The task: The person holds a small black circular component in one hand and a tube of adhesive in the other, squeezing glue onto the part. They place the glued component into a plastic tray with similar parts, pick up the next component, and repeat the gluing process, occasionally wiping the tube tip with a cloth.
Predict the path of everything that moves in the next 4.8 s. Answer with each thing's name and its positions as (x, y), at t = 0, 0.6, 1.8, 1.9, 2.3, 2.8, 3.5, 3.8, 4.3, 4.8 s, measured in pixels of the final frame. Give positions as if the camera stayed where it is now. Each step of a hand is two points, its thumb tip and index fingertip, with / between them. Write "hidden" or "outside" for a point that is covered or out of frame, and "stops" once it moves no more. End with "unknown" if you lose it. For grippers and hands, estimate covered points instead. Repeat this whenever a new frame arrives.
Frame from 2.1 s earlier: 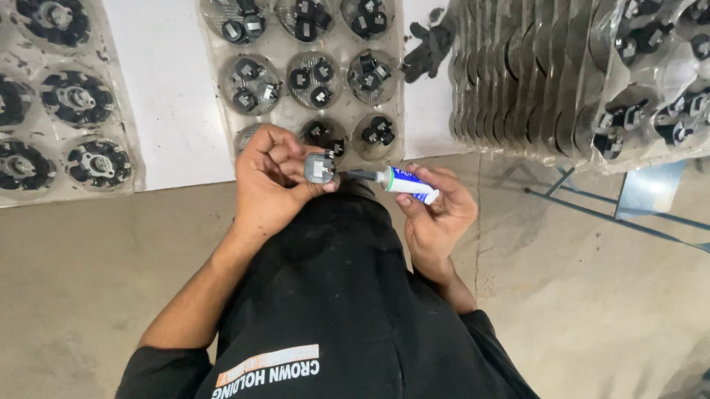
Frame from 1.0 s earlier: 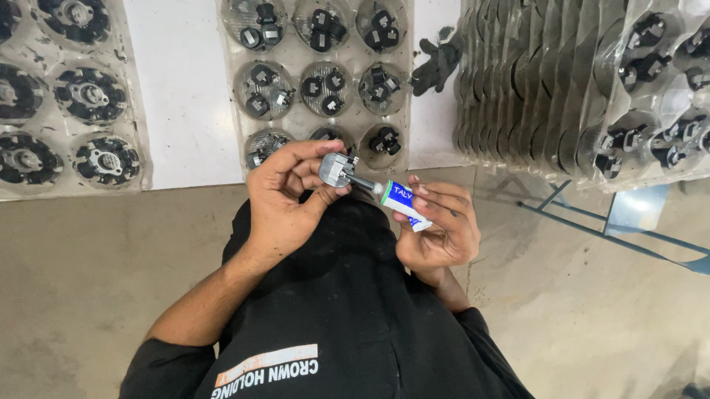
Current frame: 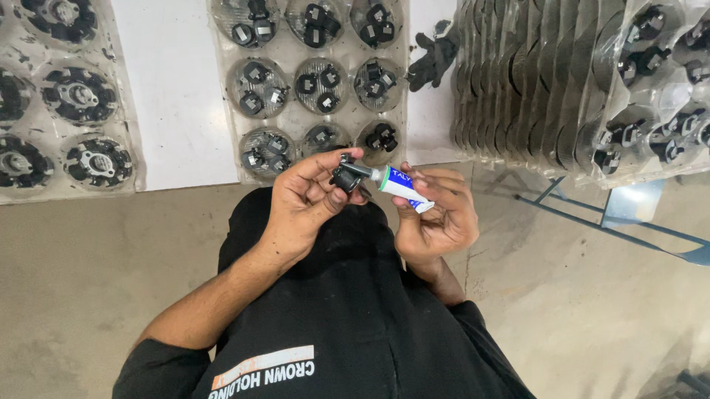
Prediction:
blue and white adhesive tube: (401, 185) (398, 173) (437, 164) (438, 164) (433, 162) (421, 182) (414, 200) (412, 200) (424, 196) (412, 183)
small black round component: (346, 176) (338, 167) (323, 157) stops
small black round component: (323, 137) (323, 137) (323, 137) (323, 137) (326, 133) (344, 147) (349, 166) (346, 165) (354, 168) (356, 169)
left hand: (344, 191)/(353, 155) (337, 181)/(348, 147) (308, 144)/(329, 124) (315, 136)/(331, 124) (317, 139)/(327, 124) (351, 166)/(343, 128) (358, 186)/(352, 141) (355, 186)/(346, 143) (354, 184)/(355, 146) (353, 182)/(362, 148)
right hand: (394, 189)/(417, 184) (395, 178)/(414, 172) (437, 173)/(460, 164) (437, 174)/(460, 164) (432, 174)/(454, 161) (420, 192)/(439, 175) (410, 197)/(432, 202) (409, 197)/(430, 202) (417, 200)/(442, 198) (407, 184)/(428, 185)

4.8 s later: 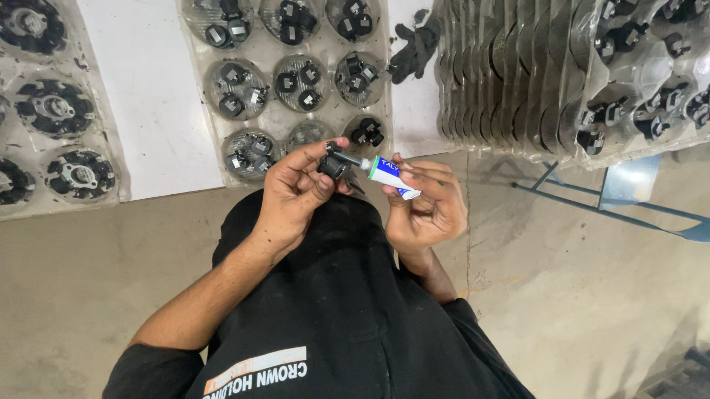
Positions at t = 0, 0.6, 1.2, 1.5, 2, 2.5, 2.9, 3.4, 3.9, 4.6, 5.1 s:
blue and white adhesive tube: (389, 175) (414, 156) (457, 134) (469, 126) (469, 124) (474, 141) (467, 155) (454, 164) (444, 166) (449, 156) (456, 140)
small black round component: (333, 164) (299, 121) (309, 132) stops
small black round component: (358, 135) (358, 135) (358, 135) (358, 135) (364, 134) (399, 121) (396, 131) (383, 144) (371, 144) (388, 151) (378, 141)
left hand: (330, 178)/(339, 143) (305, 131)/(299, 104) (301, 136)/(314, 124) (332, 136)/(332, 124) (370, 145)/(363, 122) (408, 131)/(397, 99) (403, 140)/(394, 107) (393, 157)/(383, 120) (383, 159)/(372, 120) (391, 165)/(389, 131) (383, 154)/(376, 120)
right hand: (384, 176)/(405, 176) (415, 164)/(434, 155) (457, 143)/(476, 129) (471, 134)/(490, 121) (469, 133)/(486, 120) (467, 152)/(499, 147) (457, 160)/(490, 161) (447, 165)/(478, 170) (439, 169)/(466, 174) (444, 162)/(475, 163) (452, 147)/(480, 144)

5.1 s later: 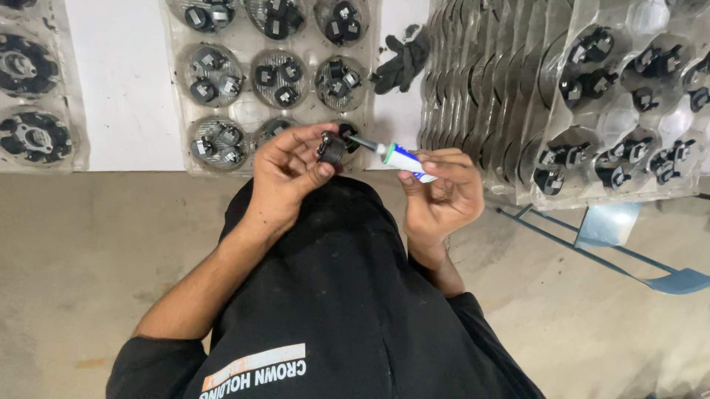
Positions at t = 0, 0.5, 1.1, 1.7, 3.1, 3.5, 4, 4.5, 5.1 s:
blue and white adhesive tube: (405, 161) (432, 167) (438, 166) (445, 147) (366, 169) (365, 166) (381, 156) (380, 153) (422, 156)
small black round component: (353, 142) (353, 142) (351, 140) (335, 136) (300, 137) (301, 133) (321, 145) (322, 141) (340, 136)
left hand: (332, 163)/(330, 128) (324, 151)/(324, 133) (354, 158)/(358, 153) (334, 132)/(340, 125) (312, 156)/(304, 115) (312, 155)/(302, 111) (319, 158)/(327, 128) (321, 154)/(336, 122) (336, 151)/(343, 128)
right hand: (401, 168)/(428, 169) (430, 176)/(458, 178) (436, 176)/(464, 177) (449, 169)/(466, 154) (362, 173)/(386, 177) (362, 170)/(386, 175) (376, 162)/(401, 159) (376, 158)/(402, 157) (418, 164)/(445, 165)

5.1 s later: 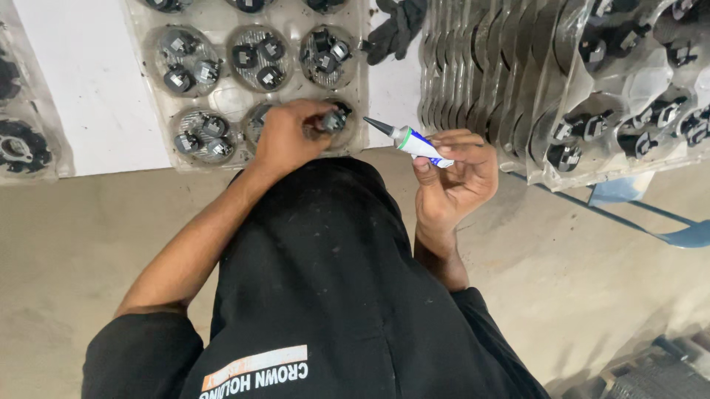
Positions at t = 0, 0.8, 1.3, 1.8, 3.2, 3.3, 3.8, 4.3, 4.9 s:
blue and white adhesive tube: (419, 145) (423, 151) (412, 151) (414, 151) (383, 180) (381, 179) (370, 175) (346, 171) (407, 183)
small black round component: (331, 122) hidden hidden hidden hidden hidden hidden hidden (339, 136)
small black round component: (342, 109) hidden hidden (327, 110) (308, 141) (306, 140) (306, 148) (288, 149) (325, 90)
left hand: (328, 137)/(333, 110) (350, 117)/(342, 103) (348, 107)/(351, 88) (334, 127)/(333, 85) (319, 160)/(310, 116) (318, 161)/(309, 112) (298, 166)/(309, 123) (277, 166)/(304, 127) (318, 104)/(333, 75)
right hand: (416, 155)/(447, 154) (420, 161)/(449, 160) (410, 160)/(437, 156) (412, 159)/(439, 149) (380, 181)/(408, 191) (377, 180)/(406, 191) (366, 183)/(395, 185) (343, 175)/(370, 180) (403, 192)/(431, 197)

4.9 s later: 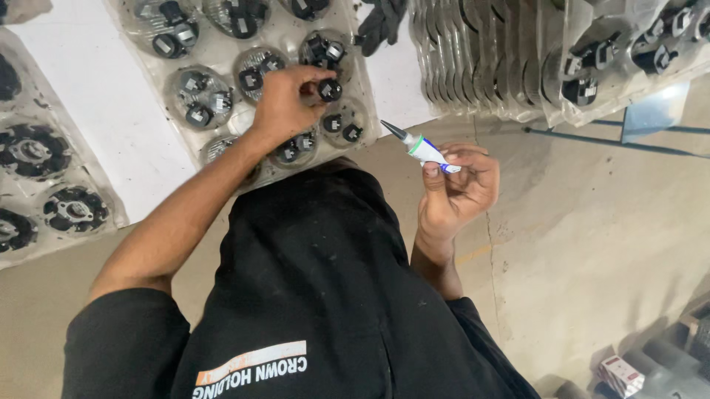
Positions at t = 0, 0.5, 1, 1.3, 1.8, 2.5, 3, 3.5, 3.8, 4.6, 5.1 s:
blue and white adhesive tube: (428, 153) (461, 136) (453, 115) (420, 110) (352, 130) (386, 145) (335, 128) (257, 184) (245, 192) (230, 186) (248, 171)
small black round component: (330, 90) (356, 108) (350, 110) stops
small black round component: hidden hidden hidden (322, 67) (322, 67) (288, 90) (252, 114) (197, 162) (186, 167) (178, 161) (204, 165)
left hand: (327, 104)/(335, 73) (343, 96)/(355, 100) (342, 99)/(355, 100) (277, 81)/(271, 64) (194, 97)/(190, 79) (338, 72)/(321, 47) (269, 129)/(237, 89) (210, 171)/(179, 141) (199, 177)/(166, 144) (194, 178)/(165, 142) (202, 182)/(199, 141)
right hand: (427, 161)/(454, 161) (460, 144)/(486, 139) (455, 124)/(479, 113) (425, 124)/(447, 104) (352, 142)/(372, 126) (384, 158)/(407, 150) (335, 140)/(356, 125) (251, 189)/(274, 192) (243, 189)/(259, 202) (228, 188)/(249, 190) (243, 175)/(268, 176)

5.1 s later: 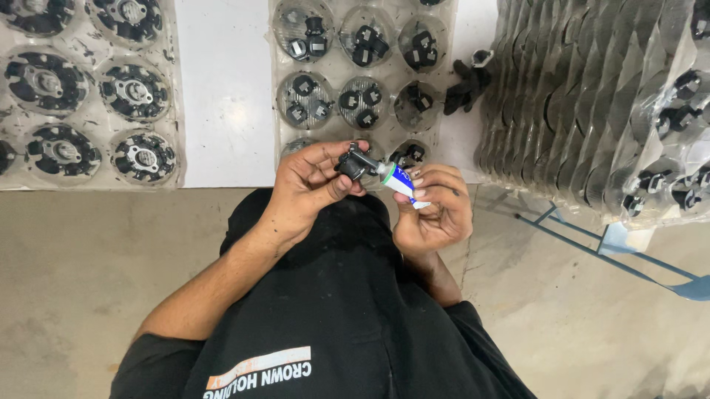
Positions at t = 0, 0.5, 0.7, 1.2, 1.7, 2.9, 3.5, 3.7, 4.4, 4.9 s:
blue and white adhesive tube: (403, 183) (406, 184) (461, 192) (531, 195) (550, 179) (486, 180) (474, 195) (469, 199) (465, 198) (476, 194)
small black round component: (353, 164) (352, 168) (361, 138) (420, 118) (415, 122) stops
small black round component: (413, 93) (413, 93) (413, 93) (413, 93) (426, 99) (421, 155) (410, 164) (410, 170) (403, 166) (418, 172)
left hand: (350, 178)/(357, 144) (345, 177)/(360, 150) (363, 157)/(359, 123) (407, 120)/(416, 110) (412, 105)/(429, 103) (432, 168)/(420, 131) (414, 175)/(420, 142) (414, 181)/(419, 148) (409, 179)/(408, 145) (423, 187)/(426, 155)
right hand: (396, 185)/(420, 193) (400, 187)/(425, 192) (461, 201)/(482, 199) (533, 205)/(550, 207) (553, 189)/(568, 187) (479, 189)/(506, 184) (467, 198)/(491, 206) (466, 199)/(488, 210) (459, 198)/(486, 206) (469, 196)/(498, 204)

